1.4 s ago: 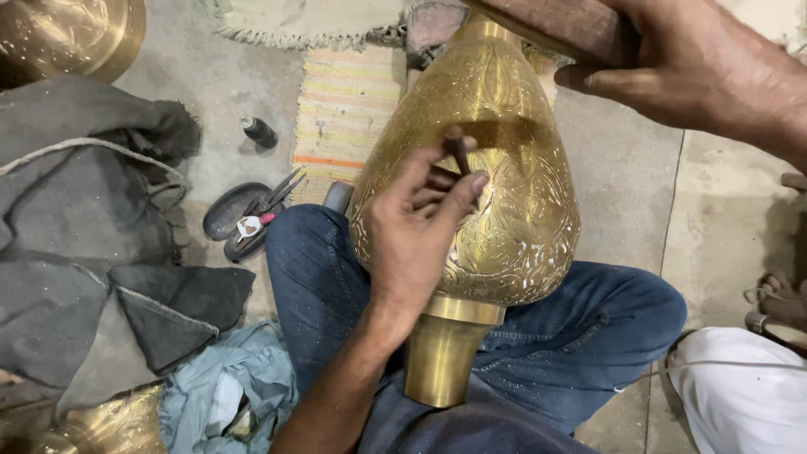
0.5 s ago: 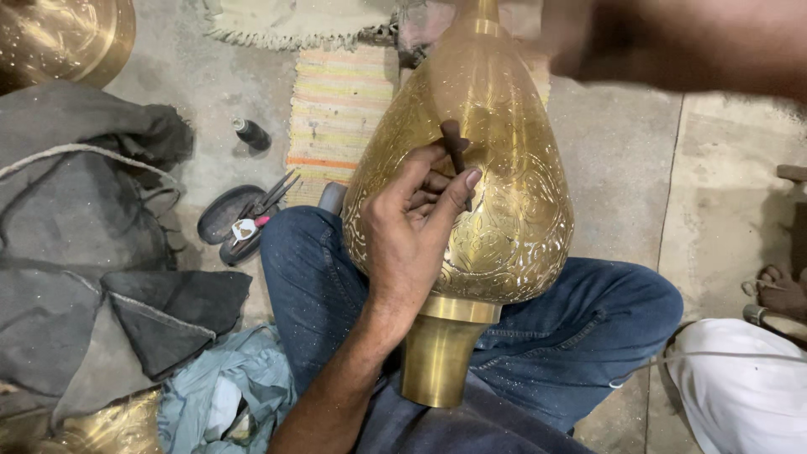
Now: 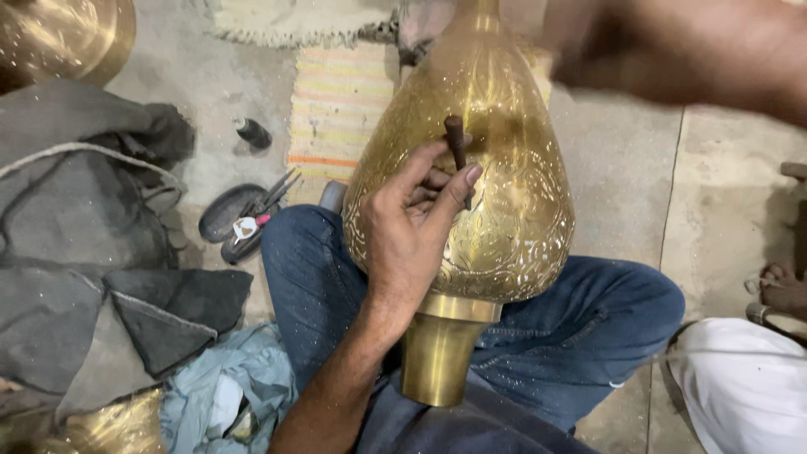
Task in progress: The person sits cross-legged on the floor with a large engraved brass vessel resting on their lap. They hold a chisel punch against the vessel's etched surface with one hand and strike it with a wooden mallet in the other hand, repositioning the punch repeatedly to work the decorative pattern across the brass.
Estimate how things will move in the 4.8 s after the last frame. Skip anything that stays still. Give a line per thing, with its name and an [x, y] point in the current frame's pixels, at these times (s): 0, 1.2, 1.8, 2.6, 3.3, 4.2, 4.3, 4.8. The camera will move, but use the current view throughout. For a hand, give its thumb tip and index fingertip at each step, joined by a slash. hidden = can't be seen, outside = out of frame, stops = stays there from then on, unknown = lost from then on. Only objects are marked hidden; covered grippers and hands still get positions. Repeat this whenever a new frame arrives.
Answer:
wooden stick mallet: [549, 38] [574, 20] [610, 52] [572, 56] [541, 59] [536, 89] [537, 62] [624, 74]
right hand: [564, 69]/[572, 59] [567, 54]/[566, 40] [560, 51]/[567, 56] [570, 60]/[574, 44] [588, 79]/[592, 50] [586, 87]/[582, 70] [586, 75]/[565, 52] [582, 72]/[584, 61]

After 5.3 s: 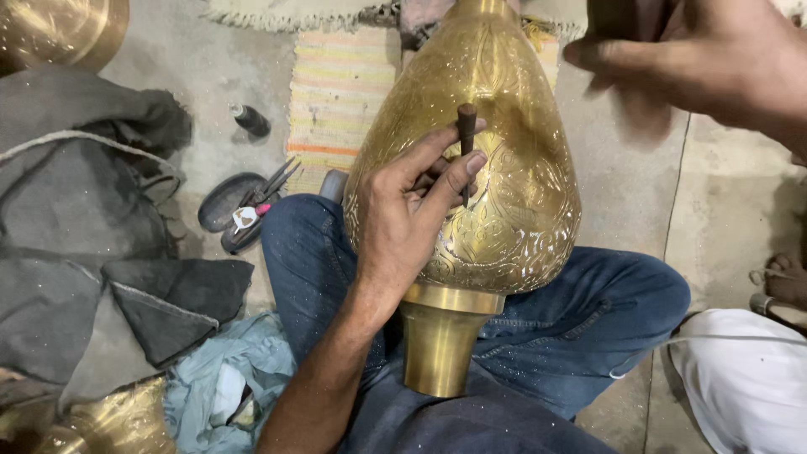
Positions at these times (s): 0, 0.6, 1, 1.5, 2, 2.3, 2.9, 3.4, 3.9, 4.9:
dark metal chisel punch: [467, 148] [468, 151] [460, 161] [509, 170] [515, 175] [514, 169] stops
wooden stick mallet: [630, 32] [575, 40] [550, 103] [572, 198] [606, 173] [623, 147] [618, 153] [653, 132] [661, 130] [592, 165]
left hand: [475, 164]/[465, 129] [477, 168]/[473, 131] [465, 174]/[465, 139] [491, 191]/[503, 154] [501, 196]/[516, 167] [502, 196]/[507, 161] [502, 198]/[508, 168] [508, 198]/[513, 162] stops
right hand: [583, 77]/[587, 63] [600, 102]/[596, 72] [591, 125]/[609, 82] [577, 238]/[602, 209] [600, 216]/[632, 157] [625, 181]/[655, 137] [618, 187]/[650, 156] [615, 180]/[637, 171] [607, 193]/[636, 171] [603, 205]/[616, 178]

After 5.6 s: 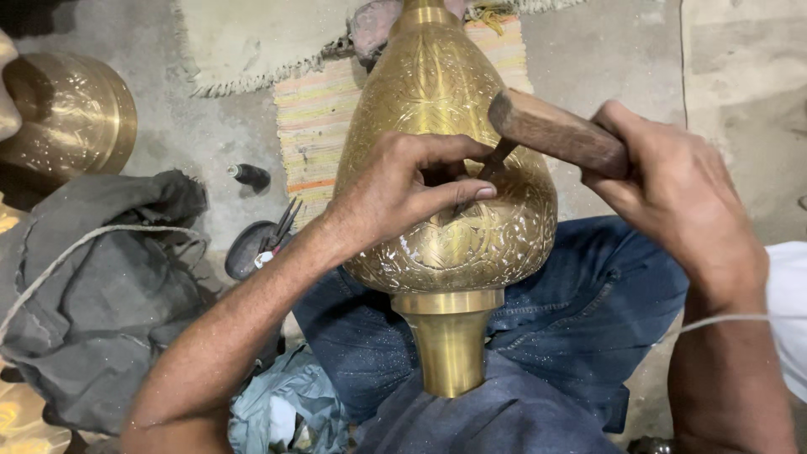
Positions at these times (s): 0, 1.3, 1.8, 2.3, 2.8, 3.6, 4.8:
wooden stick mallet: [569, 137] [636, 106] [651, 86] [620, 102] [562, 134] [685, 106] [633, 131]
right hand: [589, 176]/[588, 143] [592, 159]/[603, 135] [591, 162]/[613, 132] [592, 159]/[607, 125] [583, 168]/[599, 149] [635, 137]/[649, 127] [599, 173]/[622, 154]

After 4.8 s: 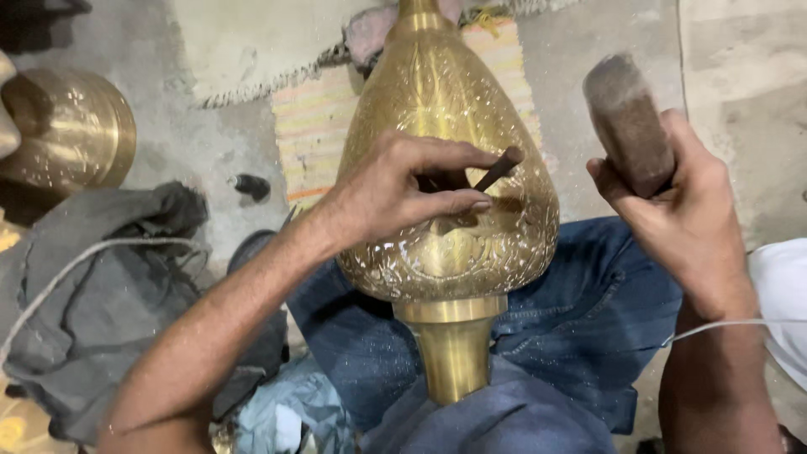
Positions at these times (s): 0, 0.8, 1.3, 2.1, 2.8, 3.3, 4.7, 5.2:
dark metal chisel punch: [490, 177] [490, 171] [490, 174] [493, 176] [496, 179] [499, 180] [500, 185] [505, 185]
wooden stick mallet: [633, 132] [675, 124] [717, 144] [723, 153] [589, 174] [598, 174] [599, 190] [645, 186]
left hand: [476, 201]/[490, 165] [473, 200]/[492, 165] [475, 200]/[494, 165] [476, 200]/[497, 161] [479, 203]/[503, 165] [482, 200]/[509, 166] [485, 206]/[511, 173] [485, 207]/[512, 174]
right hand: [600, 175]/[623, 155] [623, 152]/[631, 144] [622, 162]/[638, 162] [630, 155]/[651, 151] [608, 196]/[621, 176] [618, 183]/[627, 171] [612, 194]/[630, 180] [638, 182]/[655, 179]

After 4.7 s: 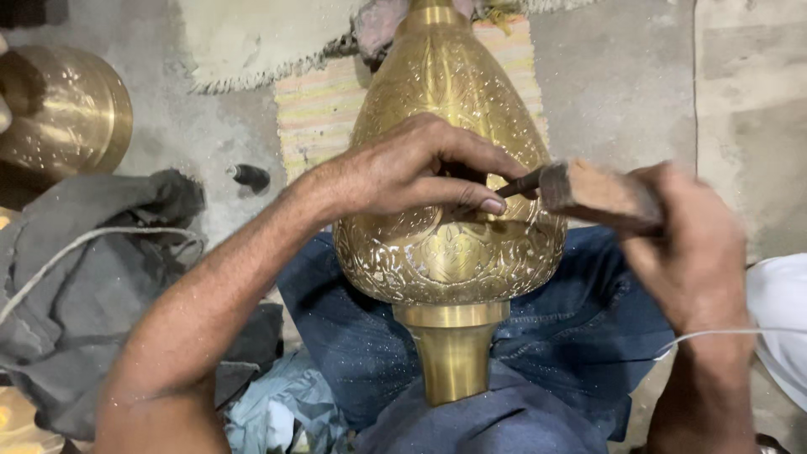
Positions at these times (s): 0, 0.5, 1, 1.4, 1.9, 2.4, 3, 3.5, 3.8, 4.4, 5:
dark metal chisel punch: [509, 189] [514, 190] [513, 193] [519, 196] [521, 200] [522, 204] [521, 205] [526, 211] [524, 206] [521, 204] [508, 188]
wooden stick mallet: [608, 198] [655, 196] [732, 177] [665, 182] [635, 193] [627, 207] [721, 209] [708, 196] [625, 249] [626, 230] [680, 172]
left hand: [493, 210]/[521, 177] [492, 211]/[521, 178] [492, 213]/[523, 183] [495, 216]/[527, 187] [493, 220]/[523, 192] [494, 222]/[525, 197] [493, 222]/[526, 198] [495, 226]/[527, 207] [502, 224]/[539, 203] [498, 222]/[538, 200] [482, 204]/[518, 183]
right hand: [621, 203]/[641, 189] [648, 192]/[665, 190] [649, 182]/[672, 170] [648, 188]/[669, 184] [651, 183]/[678, 172] [636, 193]/[665, 191] [651, 182]/[671, 186] [622, 185]/[650, 188] [626, 189]/[651, 194] [636, 192]/[663, 192] [629, 202]/[642, 182]

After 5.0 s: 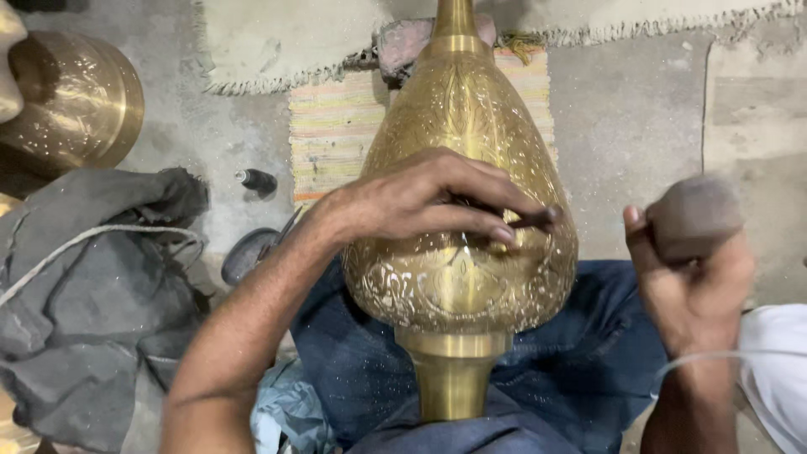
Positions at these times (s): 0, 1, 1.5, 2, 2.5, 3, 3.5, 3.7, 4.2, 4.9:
dark metal chisel punch: [522, 223] [407, 226] [465, 212] [464, 208] [468, 212] [469, 213] [470, 218] [468, 211] [469, 207] [469, 214]
wooden stick mallet: [691, 221] [574, 231] [586, 217] [573, 104] [582, 93] [555, 157] [548, 158] [560, 110] [563, 140] [599, 97]
left hand: [495, 236]/[531, 218] [423, 241]/[414, 204] [478, 234]/[466, 201] [476, 232]/[461, 207] [474, 235]/[462, 208] [476, 232]/[463, 211] [479, 238]/[464, 217] [476, 236]/[463, 204] [479, 234]/[465, 209] [481, 240]/[468, 209]
right hand: [637, 245]/[652, 227] [571, 266]/[595, 247] [572, 254]/[596, 228] [605, 141]/[626, 98] [596, 157]/[618, 115] [613, 162]/[616, 119] [616, 154]/[630, 133] [613, 149]/[630, 108] [599, 160]/[609, 131] [603, 152]/[620, 118]

